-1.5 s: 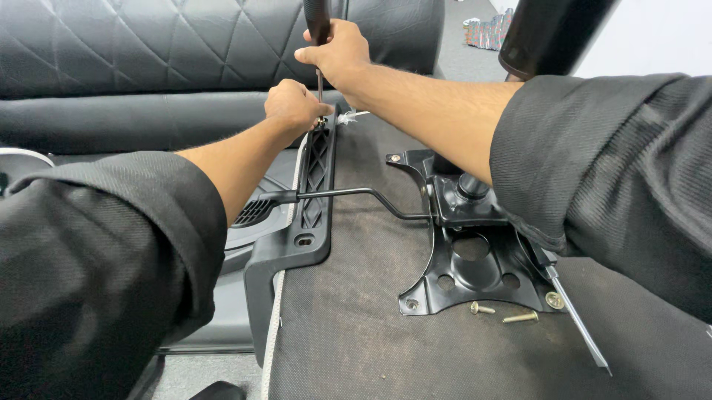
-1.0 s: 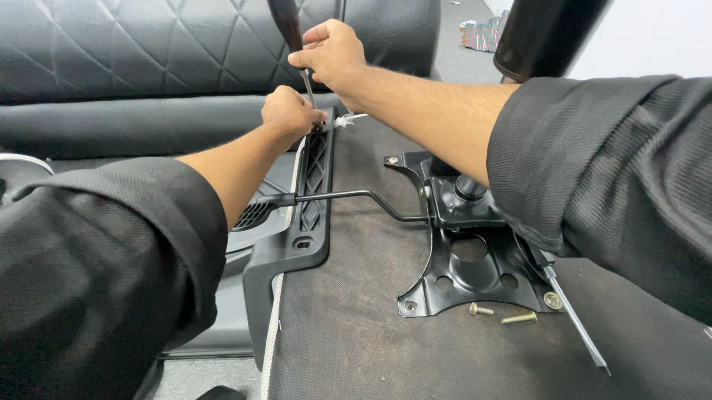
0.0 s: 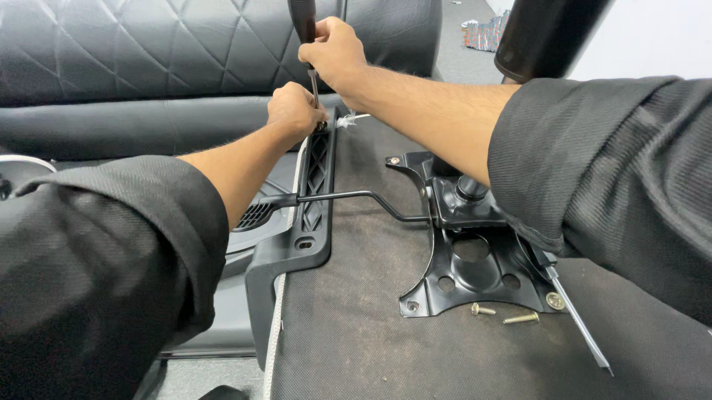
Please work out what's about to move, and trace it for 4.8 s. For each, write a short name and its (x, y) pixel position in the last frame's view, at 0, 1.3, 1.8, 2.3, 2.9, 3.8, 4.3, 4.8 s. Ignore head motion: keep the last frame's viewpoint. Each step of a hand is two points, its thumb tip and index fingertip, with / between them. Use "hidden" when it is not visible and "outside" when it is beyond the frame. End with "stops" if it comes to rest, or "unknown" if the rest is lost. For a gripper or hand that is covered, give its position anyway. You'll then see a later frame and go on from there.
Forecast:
large screwdriver with ribbed black handle: (308, 42) (317, 39) (324, 37) (319, 38) (320, 38) (323, 31) (319, 36) (317, 32)
right hand: (302, 55)/(307, 36) (315, 50)/(314, 27) (327, 49)/(321, 27) (308, 53)/(314, 36) (314, 50)/(321, 30) (326, 40)/(324, 26) (311, 45)/(322, 28) (308, 39)/(315, 25)

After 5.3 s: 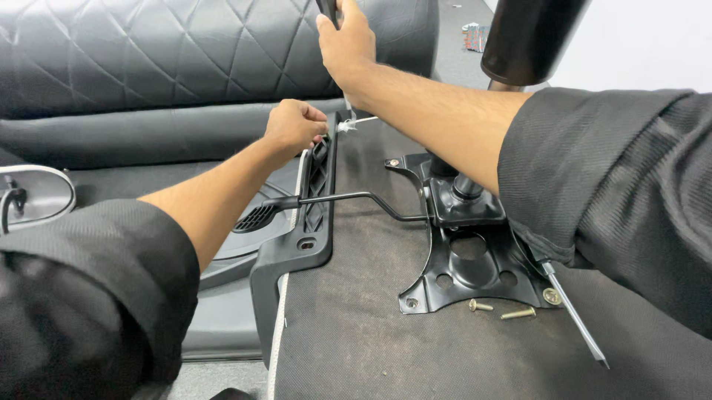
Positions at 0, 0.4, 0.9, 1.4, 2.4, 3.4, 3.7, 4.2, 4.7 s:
large screwdriver with ribbed black handle: (332, 20) (330, 113) (367, 177) (376, 176) (357, 186) (312, 129) (278, 123) (284, 134) (326, 100)
black plastic chair armrest: (296, 231) (296, 231) (296, 231) (293, 225) (272, 222) (202, 179) (181, 182) (189, 230) (203, 241)
long brass bolt: (322, 138) (335, 162) (357, 185) (380, 210) stops
left hand: (324, 128)/(323, 126) (333, 152)/(334, 152) (367, 197)/(361, 205) (350, 185)/(343, 182) (302, 195)/(286, 186) (220, 135)/(212, 133) (158, 120)/(146, 127) (175, 225)/(186, 226) (214, 240)/(214, 259)
right hand: (321, 15)/(331, 3) (330, 121)/(336, 124) (374, 197)/(373, 194) (386, 197)/(386, 176) (352, 205)/(358, 203) (311, 141)/(310, 139) (270, 127)/(269, 118) (272, 136)/(275, 134) (306, 98)/(309, 97)

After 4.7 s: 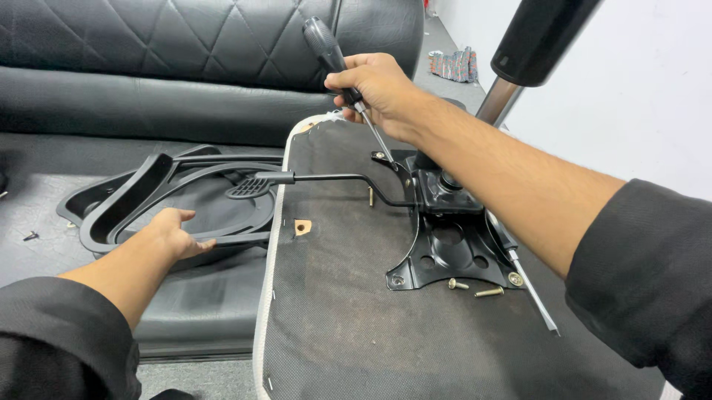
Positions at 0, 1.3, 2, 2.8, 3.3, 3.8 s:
large screwdriver with ribbed black handle: (345, 84) (624, 211) (680, 230) (597, 279) (599, 262) (629, 234)
black plastic chair armrest: (172, 217) (200, 267) stops
smaller black-handled screwdriver: (511, 250) (511, 250) (521, 254) (451, 327) (390, 257) (444, 259)
left hand: (189, 215)/(184, 236) (452, 264)/(443, 223) (550, 312)/(512, 297) (429, 371)/(391, 387) (377, 284)/(353, 289) (451, 284)/(439, 268)
right hand: (328, 79)/(329, 80) (635, 205)/(624, 175) (691, 220)/(689, 202) (567, 250)/(558, 257) (601, 229)/(578, 222) (638, 217)/(626, 200)

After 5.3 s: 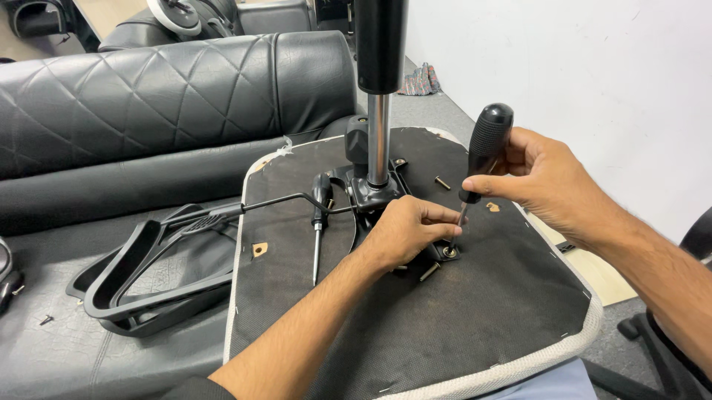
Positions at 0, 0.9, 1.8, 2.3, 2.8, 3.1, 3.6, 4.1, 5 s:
left hand: (455, 233)/(457, 220) (460, 234)/(457, 225) (463, 236)/(454, 229) (463, 230)/(460, 223) (470, 228)/(463, 216) (470, 230)/(457, 224) (470, 229)/(459, 222) (474, 233)/(442, 227) (472, 224)/(468, 214)
right hand: (472, 186)/(475, 166) (471, 203)/(470, 175) (474, 194)/(476, 174) (469, 197)/(461, 172) (471, 185)/(470, 161) (471, 190)/(469, 169) (472, 191)/(468, 165) (464, 191)/(465, 178) (480, 183)/(480, 169)

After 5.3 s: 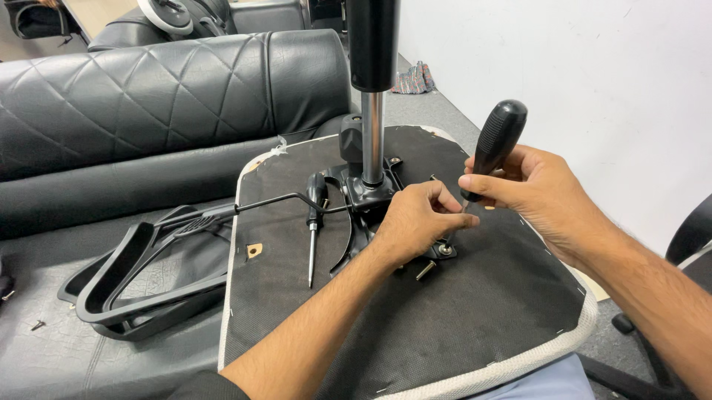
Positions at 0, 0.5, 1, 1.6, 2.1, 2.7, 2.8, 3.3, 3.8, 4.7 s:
large screwdriver with ribbed black handle: (481, 176) (474, 175) (474, 173) (473, 170) (471, 171) (476, 173) (477, 173) (446, 173) (460, 172) (485, 171)
left hand: (472, 225)/(454, 219) (469, 230)/(448, 224) (466, 226)/(455, 221) (466, 216)/(460, 212) (467, 217)/(461, 211) (467, 221)/(457, 214) (468, 226)/(448, 221) (465, 222)/(433, 218) (470, 225)/(442, 216) (472, 222)/(459, 214)
right hand: (471, 184)/(470, 173) (469, 183)/(468, 173) (466, 185)/(468, 173) (468, 171)/(463, 156) (466, 177)/(463, 167) (473, 176)/(463, 162) (470, 178)/(465, 161) (465, 183)/(464, 166) (461, 182)/(465, 171) (468, 174)/(470, 161)

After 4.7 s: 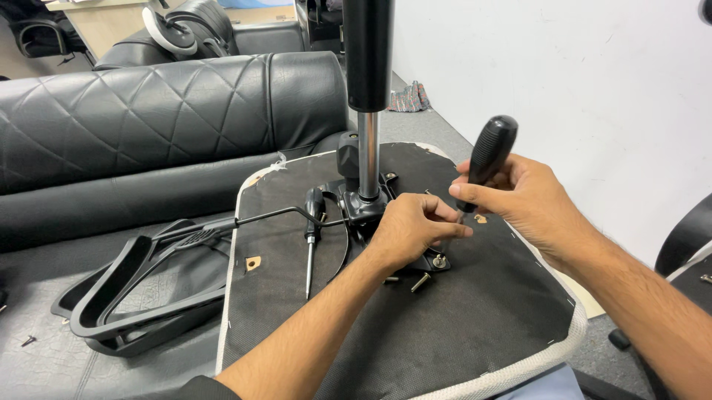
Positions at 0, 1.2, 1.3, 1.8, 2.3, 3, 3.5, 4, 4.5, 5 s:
large screwdriver with ribbed black handle: (475, 187) (477, 185) (475, 184) (460, 182) (469, 181) (476, 177) (482, 175) (467, 174) (471, 174) (483, 178)
right hand: (459, 190)/(461, 177) (461, 189)/(459, 182) (462, 191)/(459, 181) (458, 191)/(455, 183) (463, 189)/(461, 174) (472, 183)/(465, 163) (460, 183)/(470, 168) (463, 180)/(464, 155) (464, 181)/(462, 153) (464, 185)/(470, 162)

